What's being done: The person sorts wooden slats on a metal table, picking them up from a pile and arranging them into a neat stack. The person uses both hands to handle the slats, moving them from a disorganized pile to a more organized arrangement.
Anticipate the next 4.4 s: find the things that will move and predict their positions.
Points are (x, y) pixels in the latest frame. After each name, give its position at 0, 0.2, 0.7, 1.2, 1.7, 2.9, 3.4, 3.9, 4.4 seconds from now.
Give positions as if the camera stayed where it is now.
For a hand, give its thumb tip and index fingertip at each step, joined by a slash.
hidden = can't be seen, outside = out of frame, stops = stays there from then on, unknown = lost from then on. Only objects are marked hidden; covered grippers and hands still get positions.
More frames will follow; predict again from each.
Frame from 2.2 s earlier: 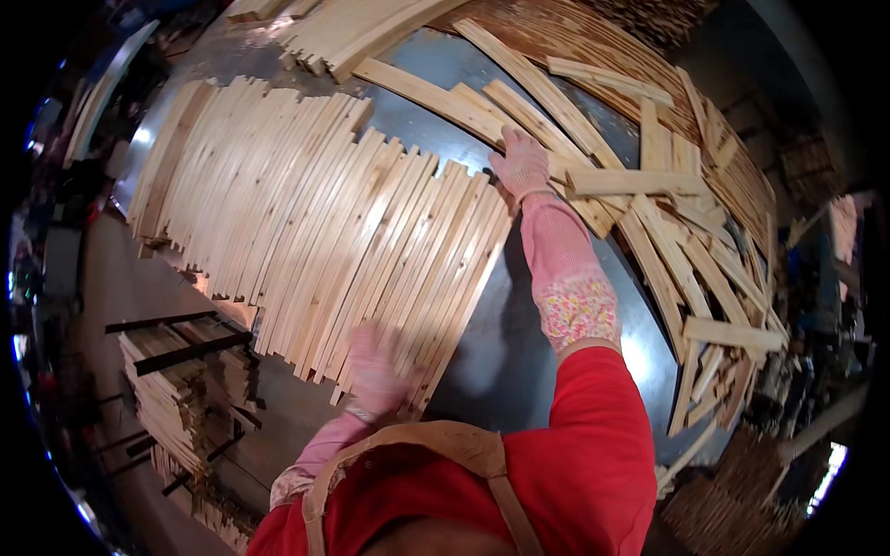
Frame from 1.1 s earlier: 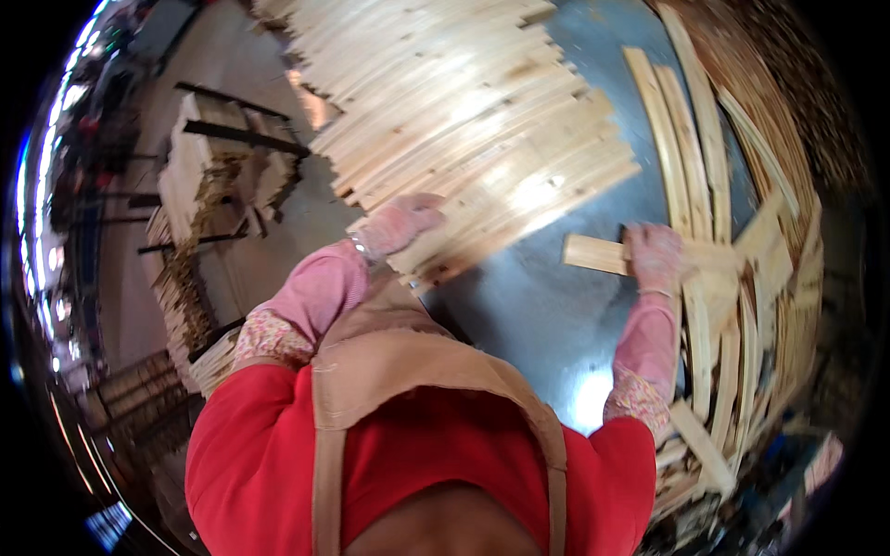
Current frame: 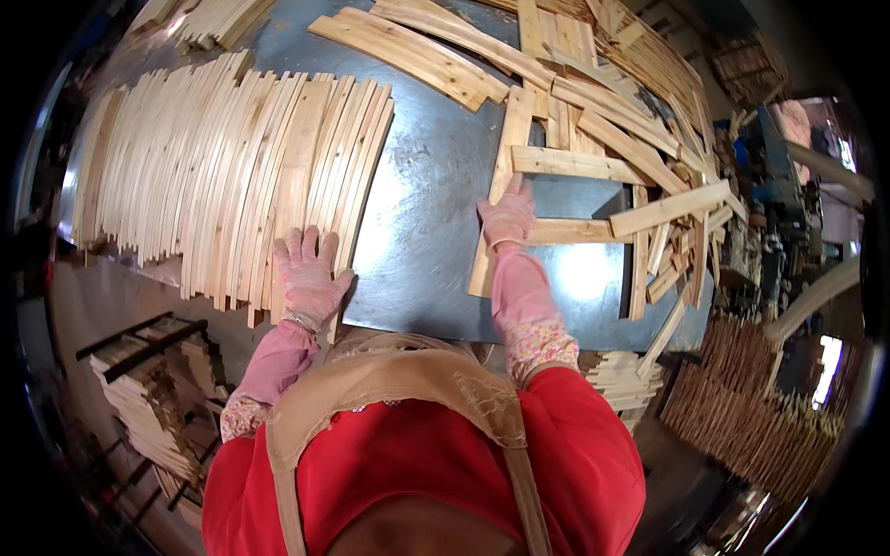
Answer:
pale wooden slat: (466, 42) (466, 42) (441, 9) outside outside outside (402, 3) (445, 158) (439, 180)
narrow wooden slat: (502, 188) (442, 162) (380, 177) (380, 177) (380, 177) hidden hidden hidden hidden
pair of wooden slats: (400, 60) (400, 60) (400, 60) (392, 62) (421, 123) (396, 179) (392, 176) (388, 169) (388, 169)
knotty wooden slat: hidden hidden (425, 50) (425, 50) (425, 50) (420, 163) (418, 171) (400, 164) (400, 164)
left hand: (352, 273)/(330, 237) (358, 271)/(327, 237) (364, 272)/(336, 233) (367, 279)/(337, 237) (367, 269)/(341, 231) (402, 278)/(407, 263) (414, 280)/(410, 267) (452, 223)/(437, 214) (430, 238)/(421, 239)
right hand: (480, 201)/(508, 182) (440, 206)/(465, 177) (496, 79)/(500, 57) (440, 127)/(454, 91) (437, 224)/(448, 192) (404, 28)/(418, 4) (453, 64)/(467, 33) (456, 207)/(448, 212) (455, 152)/(468, 159)

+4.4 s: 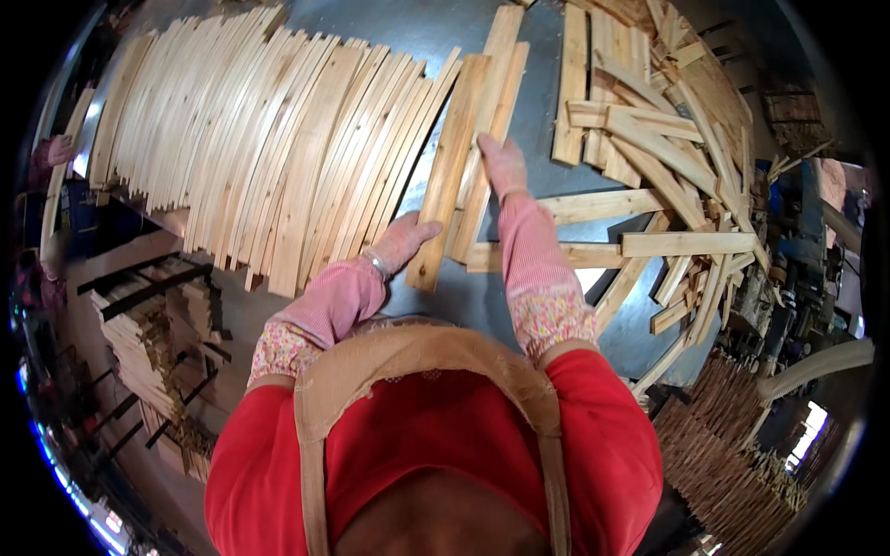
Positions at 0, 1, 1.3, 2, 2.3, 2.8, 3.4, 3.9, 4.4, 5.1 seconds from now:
pale wooden slat: (459, 167) (402, 192) (412, 176) (412, 176) (412, 176) hidden hidden hidden hidden hidden
knotty wooden slat: (570, 256) (570, 256) (545, 262) (523, 180) (437, 156) (438, 179) (438, 179) hidden hidden hidden
wide pale wooden slat: (688, 243) (688, 243) (688, 243) (697, 249) (678, 227) (378, 113) (328, 139) (302, 177) stops
long wooden slat: hidden hidden hidden (597, 78) (597, 78) (597, 78) (478, 10) (510, 65) (496, 127) (449, 144)
tan wooden slat: (572, 83) (572, 83) (572, 83) (572, 83) (572, 83) (572, 83) (572, 83) (564, 71) (584, 147) (478, 163)
left hand: (440, 225)/(432, 224) (370, 210)/(373, 202) (351, 204)/(357, 191) (472, 247)/(454, 234) (411, 241)/(391, 201) (363, 172)/(349, 131) (302, 225)/(281, 193) (492, 161)/(486, 147) (440, 244)/(429, 221) (459, 236)/(476, 209)
right hand: (480, 139)/(493, 147) (420, 185)/(449, 164) (520, 277)/(530, 237) (663, 210)/(672, 218) (665, 221)/(658, 217) (449, 210)/(445, 181) (532, 62)/(544, 59) (537, 76)/(561, 69) (589, 185)/(592, 180) (534, 296)/(504, 277)

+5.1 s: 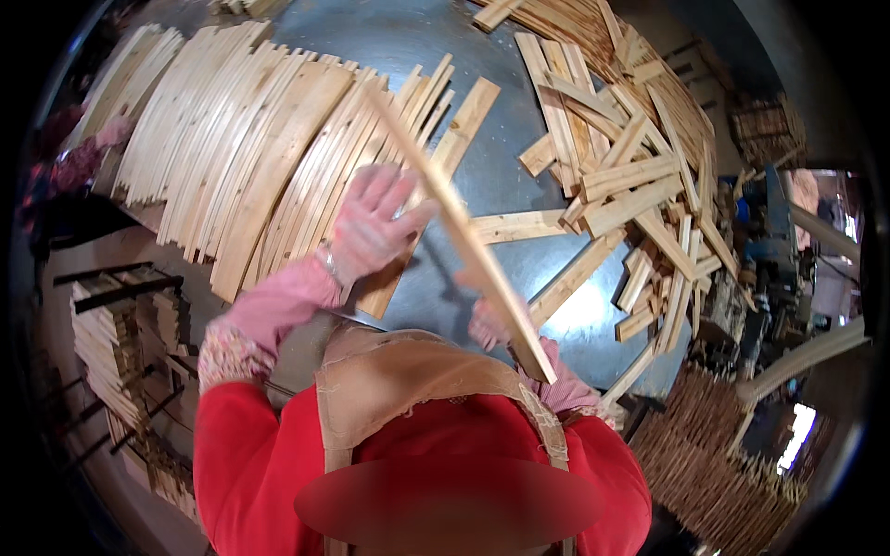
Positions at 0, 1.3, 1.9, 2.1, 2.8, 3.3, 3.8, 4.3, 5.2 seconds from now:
broad wooden slat: (459, 229) (544, 153) (315, 173) (289, 167) (296, 136) (269, 136) (269, 147) (272, 147) (292, 157)
reddish wooden slat: hidden (626, 175) (619, 173) (625, 171) (617, 164) (451, 187) (454, 185) (450, 183) (430, 164)
left hand: (411, 229)/(427, 200) (517, 212)/(488, 190) (372, 161)/(370, 160) (316, 133)/(333, 130) (302, 163)/(281, 149) (267, 188)/(234, 161) (282, 180)/(245, 164) (274, 177)/(246, 162) (299, 178)/(274, 147)
right hand: (486, 295)/(458, 278) (597, 192)/(612, 201) (588, 180)/(590, 187) (585, 176)/(590, 185) (572, 190)/(605, 196) (427, 212)/(454, 199) (443, 198)/(454, 187) (437, 196)/(458, 190) (307, 206)/(320, 182)

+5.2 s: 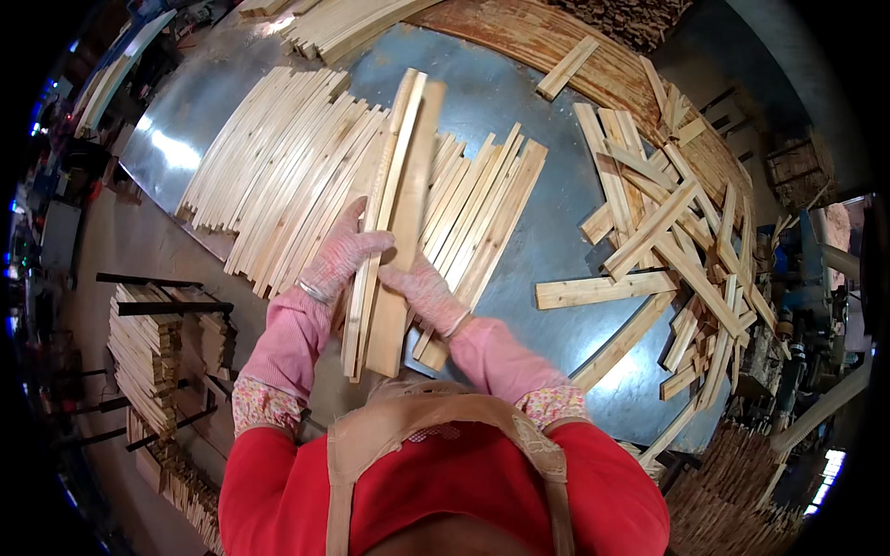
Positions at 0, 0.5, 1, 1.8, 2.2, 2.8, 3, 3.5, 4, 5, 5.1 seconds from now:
broad wooden slat: (382, 215) (355, 194) hidden hidden hidden (345, 216) stops
wide pale wooden slat: (406, 229) (584, 275) (670, 470) (580, 492) hidden hidden hidden hidden hidden hidden hidden
knotty pale wooden slat: (605, 289) (605, 289) (605, 289) (605, 289) (621, 290) (617, 313) (546, 280) (526, 267) (491, 252) hidden hidden
reddish wooden slat: hidden hidden hidden hidden hidden (686, 277) (679, 270) (602, 315) (540, 284) (503, 227) (503, 227)
streaked wooden slat: (651, 229) (651, 229) (651, 229) (651, 229) (651, 229) (651, 229) (651, 229) (651, 229) (651, 229) (618, 233) (605, 240)
left hand: (387, 236)/(356, 201) (342, 243)/(323, 200) (440, 267)/(427, 236) (581, 333)/(596, 310) (599, 319)/(601, 280) (555, 355)/(529, 325) (522, 305)/(487, 294) (502, 300)/(488, 289) (481, 311)/(490, 269) (558, 285)/(556, 240) (558, 293)/(546, 253)
right hand: (392, 263)/(402, 240) (575, 294)/(565, 277) (656, 465)/(659, 464) (579, 495)/(568, 500) (615, 504)/(615, 504) (677, 310)/(696, 286) (676, 288)/(689, 263) (600, 317)/(599, 310) (540, 265)/(545, 264) (595, 247)/(589, 231) (596, 227)/(590, 205)

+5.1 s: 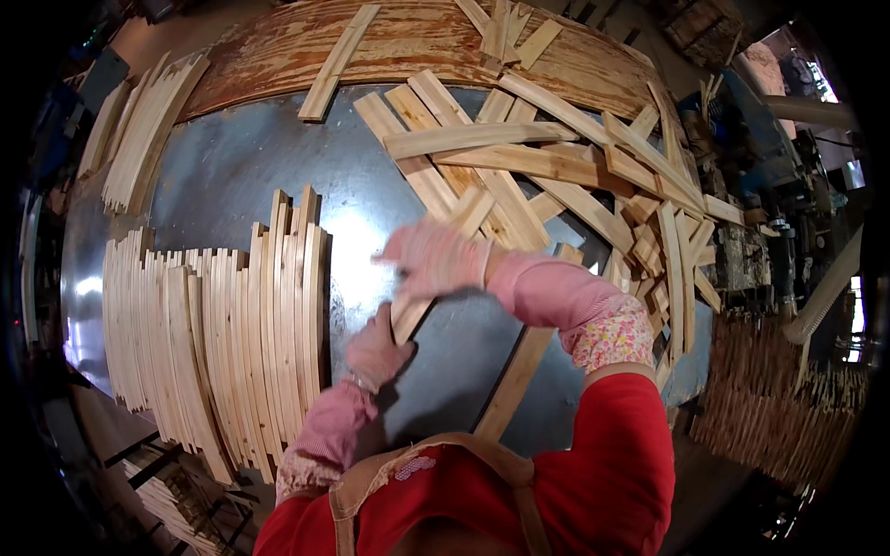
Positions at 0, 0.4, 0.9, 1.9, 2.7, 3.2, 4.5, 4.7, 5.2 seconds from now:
streaked wooden slat: (442, 264) (347, 319) (328, 316) (327, 319) hidden hidden hidden hidden hidden
pair of wooden slats: (466, 156) (466, 156) (470, 175) (447, 187) (349, 341) (360, 344) stops
long pale wooden slat: (480, 136) (476, 163) (577, 265) (559, 259) (459, 376) (459, 376) (436, 241) (407, 235) (413, 291)
left hand: (413, 349)/(383, 309) (365, 392)/(344, 382) (335, 390)/(309, 361) (344, 422)/(314, 394) (345, 408)/(318, 387) (364, 422)/(333, 393) (372, 406)/(349, 386) (368, 405)/(349, 376) (422, 370)/(416, 355)
right hand: (411, 266)/(394, 241) (496, 152)/(503, 143) (490, 285)/(505, 245) (472, 269)/(499, 226) (355, 423)/(374, 408) (458, 212)/(492, 177) (481, 253)/(486, 229) (440, 233)/(426, 200) (454, 274)/(452, 300)

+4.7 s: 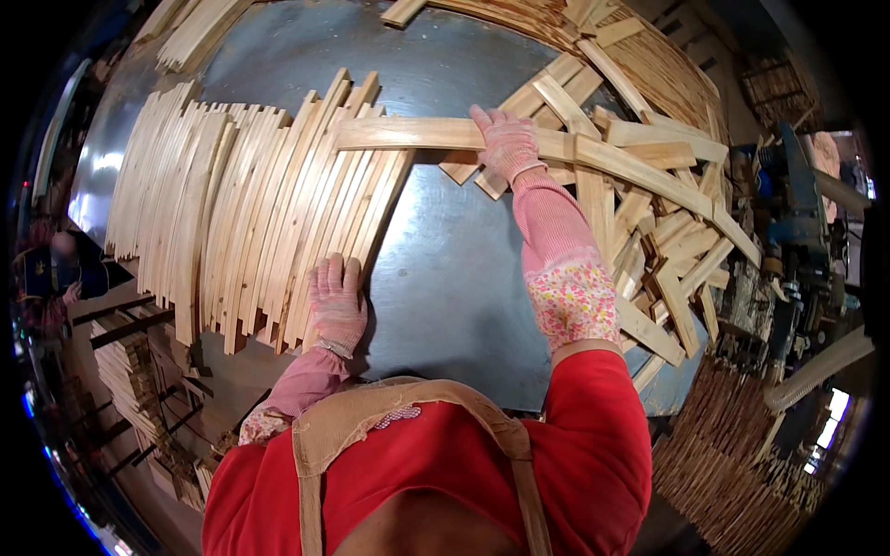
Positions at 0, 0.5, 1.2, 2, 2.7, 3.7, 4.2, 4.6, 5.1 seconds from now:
long pale wooden slat: (452, 135) (442, 185) (436, 182) (415, 198) (413, 197) (417, 209) (422, 231) (314, 212) (310, 229)
long tan wooden slat: hidden (604, 161) (509, 164) (426, 198) (427, 194) (432, 215) (384, 221) (323, 231) (308, 253)
tan wooden slat: hidden hidden (569, 219) (569, 219) (433, 204) (444, 214) (400, 215) (353, 217) (361, 227)
pale wooden slat: hidden hidden hidden (567, 105) (567, 105) (533, 139) (482, 213) (363, 230) (339, 251)
left hand: (360, 296)/(352, 258) (426, 269)/(423, 257) (418, 270)/(414, 245) (418, 309)/(386, 269) (428, 308)/(385, 253) (432, 294)/(389, 239) (409, 269)/(401, 226) (312, 245)/(357, 235) (295, 245)/(325, 233)
right hand: (481, 148)/(476, 115) (485, 182)/(475, 211) (436, 280)/(445, 280) (450, 204)/(471, 184) (550, 168)/(564, 145) (536, 216)/(569, 186) (465, 266)/(493, 231) (342, 315)/(382, 281) (354, 308)/(391, 277)

